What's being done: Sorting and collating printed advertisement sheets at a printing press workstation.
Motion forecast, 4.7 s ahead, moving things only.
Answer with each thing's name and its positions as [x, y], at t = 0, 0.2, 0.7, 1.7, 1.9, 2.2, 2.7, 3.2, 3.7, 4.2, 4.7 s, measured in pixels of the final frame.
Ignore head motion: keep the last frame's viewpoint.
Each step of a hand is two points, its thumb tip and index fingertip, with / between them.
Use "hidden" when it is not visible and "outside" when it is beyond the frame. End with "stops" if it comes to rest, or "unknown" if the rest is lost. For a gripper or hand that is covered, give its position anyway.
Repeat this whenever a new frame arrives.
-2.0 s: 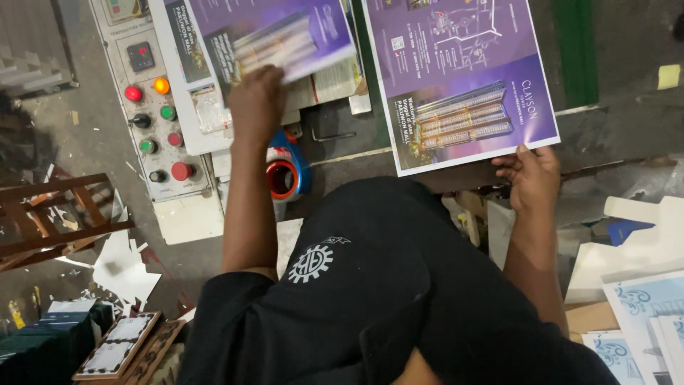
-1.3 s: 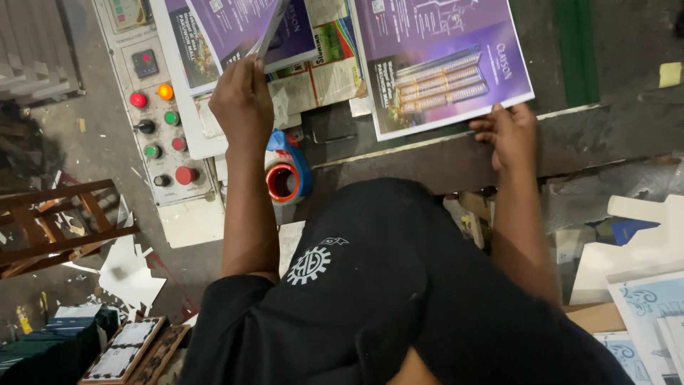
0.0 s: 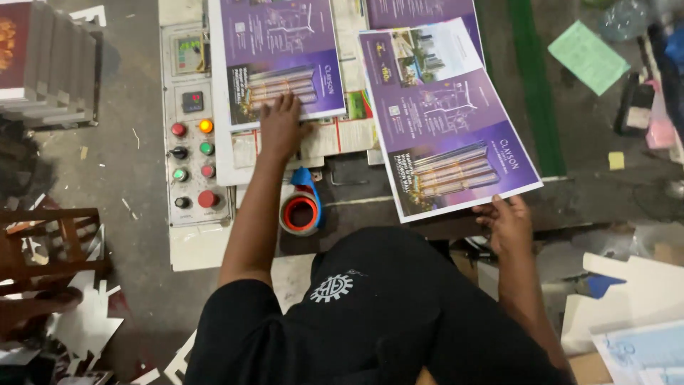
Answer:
purple advertisement sheet: [444, 118] [467, 123] [565, 115] [505, 97] [529, 64] [529, 64] [529, 64] hidden hidden hidden hidden
purple advertisement sheet: [278, 37] [278, 37] [308, 79] [316, 69] [316, 50] [371, 79] [445, 84] [494, 109] [481, 85] [550, 67] [550, 67]
purple advertisement sheet: hidden hidden hidden hidden hidden hidden [313, 64] [332, 71] [351, 70] [427, 86] [476, 105]
left hand: [316, 126]/[296, 97] [310, 121]/[298, 104] [312, 132]/[301, 114] [293, 105]/[289, 108] [284, 89]/[274, 100] [333, 98]/[323, 104] [411, 161]/[411, 146] [333, 139]/[325, 127] [335, 123]/[334, 118] [416, 176]/[418, 165] [332, 131]/[320, 104]
right hand: [495, 197]/[493, 189] [506, 204]/[502, 198] [489, 205]/[485, 200] [471, 134]/[465, 134] [473, 149]/[467, 143] [420, 159]/[413, 149] [451, 160]/[447, 155] [519, 190]/[516, 185] [496, 155]/[491, 153] [437, 170]/[430, 162] [509, 186]/[505, 178]

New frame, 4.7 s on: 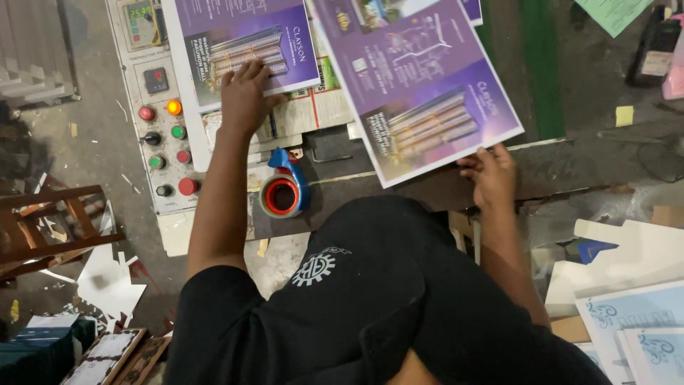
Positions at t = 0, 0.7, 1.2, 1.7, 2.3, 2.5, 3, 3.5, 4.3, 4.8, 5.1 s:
purple advertisement sheet: [411, 64] [442, 78] [435, 49] [446, 26] [446, 26] hidden hidden hidden hidden hidden hidden
purple advertisement sheet: [244, 30] [220, 29] [230, 28] [231, 26] [377, 59] [420, 68] [440, 86] [428, 64] [463, 26] hidden hidden
purple advertisement sheet: hidden hidden hidden hidden [243, 40] [258, 39] [247, 38] [266, 44] [382, 72] [451, 84] [453, 86]
purple advertisement sheet: hidden hidden hidden hidden hidden hidden hidden hidden [229, 37] [245, 44] [215, 35]
left hand: [283, 97]/[265, 66] [232, 42]/[233, 45] [248, 64]/[241, 67] [243, 54]/[240, 66] [326, 115]/[325, 104] [302, 106]/[284, 77] [281, 77]/[277, 81] [300, 97]/[297, 96] [319, 102]/[312, 93] [272, 82]/[264, 77] [231, 49]/[237, 55]
right hand: [479, 148]/[476, 139] [491, 171]/[486, 164] [468, 136]/[463, 133] [437, 140]/[432, 130] [446, 137]/[444, 132] [489, 148]/[485, 145] [506, 167]/[502, 165] [489, 138]/[486, 135] [462, 140]/[458, 133] [505, 171]/[501, 163] [504, 173]/[500, 167]

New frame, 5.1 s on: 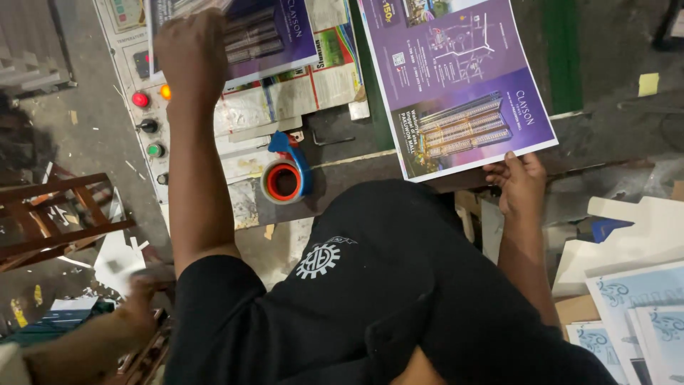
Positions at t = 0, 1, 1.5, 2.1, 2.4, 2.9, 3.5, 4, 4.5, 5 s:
purple advertisement sheet: [454, 59] [439, 15] [439, 15] [439, 15] hidden hidden hidden hidden hidden hidden
purple advertisement sheet: [192, 11] [230, 10] [296, 21] [406, 32] [449, 50] [446, 54] [461, 17] [461, 17] hidden hidden
purple advertisement sheet: hidden hidden [196, 32] [241, 10] [240, 15] [261, 21] [299, 27] [362, 44] [451, 54] [453, 57]
purple advertisement sheet: hidden hidden hidden hidden hidden hidden [213, 28] [213, 28] [238, 19] [233, 8]
left hand: [212, 25]/[220, 32] [255, 52]/[243, 61] [353, 100]/[347, 99] [307, 87]/[291, 59] [291, 85]/[277, 70] [291, 74]/[288, 75] [331, 101]/[328, 92] [333, 94]/[331, 84] [279, 73]/[269, 56] [250, 43]/[254, 45]
right hand: [510, 152]/[506, 146] [475, 108]/[471, 103] [396, 119]/[390, 105] [475, 122]/[472, 115] [510, 140]/[505, 138] [499, 139]/[494, 134] [450, 122]/[446, 113] [445, 116]/[440, 108] [515, 141]/[511, 135] [511, 153]/[507, 147]

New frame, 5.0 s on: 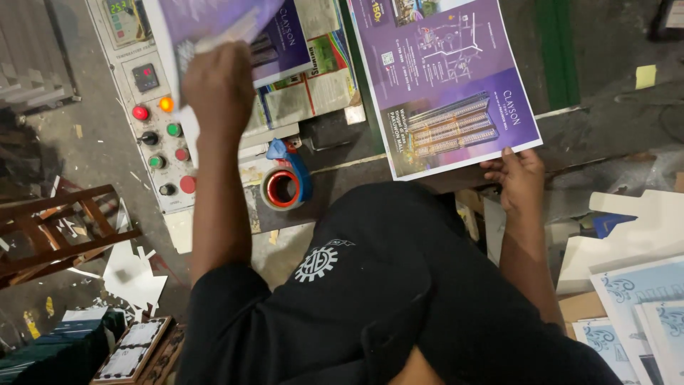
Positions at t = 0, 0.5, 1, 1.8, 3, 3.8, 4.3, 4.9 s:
purple advertisement sheet: [440, 56] [424, 43] [431, 34] hidden hidden hidden hidden hidden
purple advertisement sheet: [214, 19] [240, 34] [290, 48] [423, 45] [432, 27] outside outside hidden
purple advertisement sheet: hidden hidden [191, 57] [191, 57] [242, 43] [284, 62] [422, 40] [435, 47]
purple advertisement sheet: hidden hidden hidden hidden hidden [188, 56] [188, 56] [230, 25]
left hand: [237, 52]/[242, 54] [284, 79]/[281, 80] [361, 123]/[358, 112] [272, 74]/[242, 39] [287, 75]/[283, 75] [365, 118]/[363, 109] [291, 81]/[278, 48] [265, 67]/[259, 52]
right hand: [507, 148]/[502, 143] [483, 117]/[479, 113] [417, 133]/[412, 122] [511, 127]/[506, 120] [484, 99]/[481, 96] [420, 108]/[413, 105] [509, 125]/[505, 119] [502, 138]/[497, 131]

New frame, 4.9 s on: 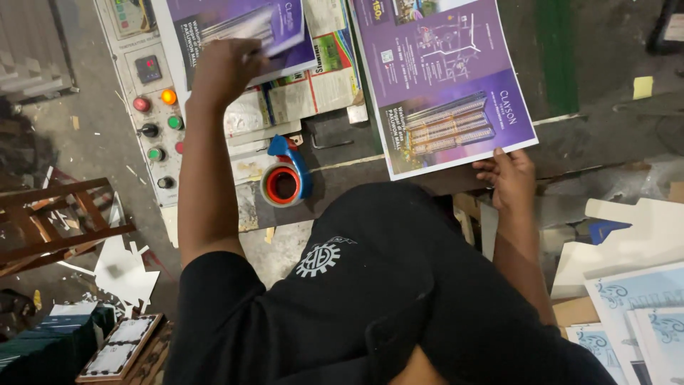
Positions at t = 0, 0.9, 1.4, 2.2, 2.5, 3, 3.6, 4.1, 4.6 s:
purple advertisement sheet: [440, 56] [453, 13] [453, 13] hidden hidden hidden hidden hidden hidden
purple advertisement sheet: [235, 21] [310, 41] [393, 45] [455, 57] [447, 49] [447, 20] [447, 20] hidden hidden
purple advertisement sheet: hidden [210, 32] [210, 32] [229, 13] [275, 22] [272, 22] [352, 44] [443, 50] [450, 60]
purple advertisement sheet: hidden hidden hidden hidden hidden hidden [230, 28] [230, 28] [219, 14]
left hand: [267, 65]/[262, 49] [376, 130]/[372, 123] [307, 73]/[298, 54] [256, 39]/[257, 45] [298, 76]/[297, 77] [305, 87]/[303, 79] [363, 108]/[364, 96] [286, 76]/[273, 50] [241, 29]/[247, 28]
right hand: [498, 148]/[493, 141] [421, 132]/[416, 122] [477, 118]/[474, 112] [509, 146]/[505, 143] [497, 144]/[494, 140] [480, 119]/[483, 106] [440, 116]/[434, 114] [511, 135]/[505, 132] [513, 147]/[506, 144]

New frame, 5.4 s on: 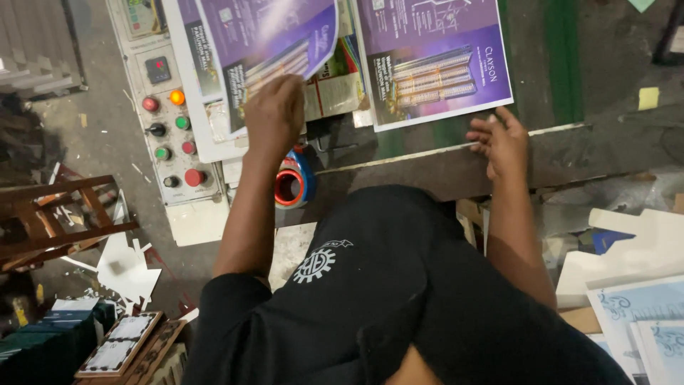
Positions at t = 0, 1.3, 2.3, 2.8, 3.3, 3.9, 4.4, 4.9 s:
purple advertisement sheet: [273, 30] [461, 63] [441, 52] [454, 40] hidden hidden hidden hidden
purple advertisement sheet: [198, 48] [246, 25] [272, 34] [337, 55] [426, 55] [459, 64] [442, 61] [432, 43]
purple advertisement sheet: hidden hidden [219, 46] [219, 46] [219, 46] [224, 19] [258, 34] [245, 22]
left hand: [303, 89]/[303, 82] [289, 71]/[284, 55] [305, 79]/[305, 78] [401, 138]/[400, 128] [309, 77]/[302, 52] [248, 37]/[250, 37] [290, 63]/[285, 72] [228, 40]/[231, 59]
right hand: [488, 117]/[490, 106] [523, 152]/[517, 143] [487, 115]/[482, 111] [410, 135]/[401, 128] [493, 131]/[485, 128] [518, 150]/[511, 147] [496, 140]/[491, 135] [482, 118]/[482, 106]

